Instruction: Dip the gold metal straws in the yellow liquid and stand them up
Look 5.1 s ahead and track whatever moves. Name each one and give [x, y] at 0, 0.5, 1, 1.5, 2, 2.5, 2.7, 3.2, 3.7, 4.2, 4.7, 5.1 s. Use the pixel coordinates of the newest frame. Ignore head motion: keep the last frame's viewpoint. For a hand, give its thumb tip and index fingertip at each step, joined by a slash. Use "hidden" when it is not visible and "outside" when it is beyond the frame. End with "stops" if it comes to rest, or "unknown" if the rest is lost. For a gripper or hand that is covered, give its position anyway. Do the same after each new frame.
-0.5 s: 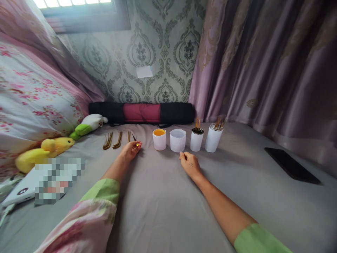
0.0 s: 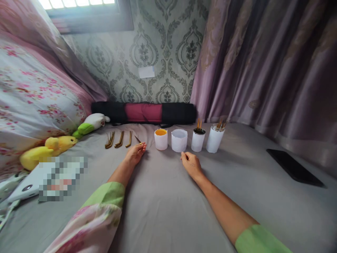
gold metal straw: [140, 142] [144, 141] [144, 137] [148, 134] [155, 135] [162, 134] [164, 134] [173, 138] [178, 146] [183, 152] stops
left hand: [144, 146]/[144, 143] [151, 148]/[151, 145] [153, 148]/[154, 145] [156, 149]/[157, 146] [159, 152]/[162, 148] [161, 154]/[165, 151] [162, 154]/[166, 152] [162, 156]/[167, 154] [163, 159]/[168, 155] [166, 162]/[169, 158] [166, 160]/[171, 159] [167, 159]/[171, 159]
right hand: [182, 153]/[181, 160] [183, 153]/[181, 160] [182, 152]/[181, 160] [182, 153]/[181, 160] [182, 152]/[181, 159] [183, 152]/[181, 158] [183, 152]/[181, 157] [182, 152]/[180, 155] [179, 154]/[178, 153] [176, 154]/[175, 154] [177, 154]/[176, 154] [178, 153]/[178, 153]

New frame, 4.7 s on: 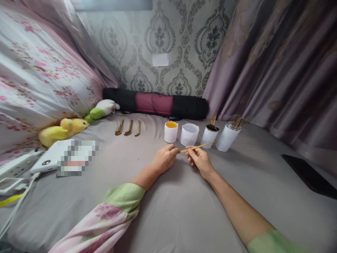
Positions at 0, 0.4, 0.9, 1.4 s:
left hand: [177, 154]/[181, 153] [177, 153]/[181, 152] [179, 149]/[182, 150] [184, 153]/[186, 154]

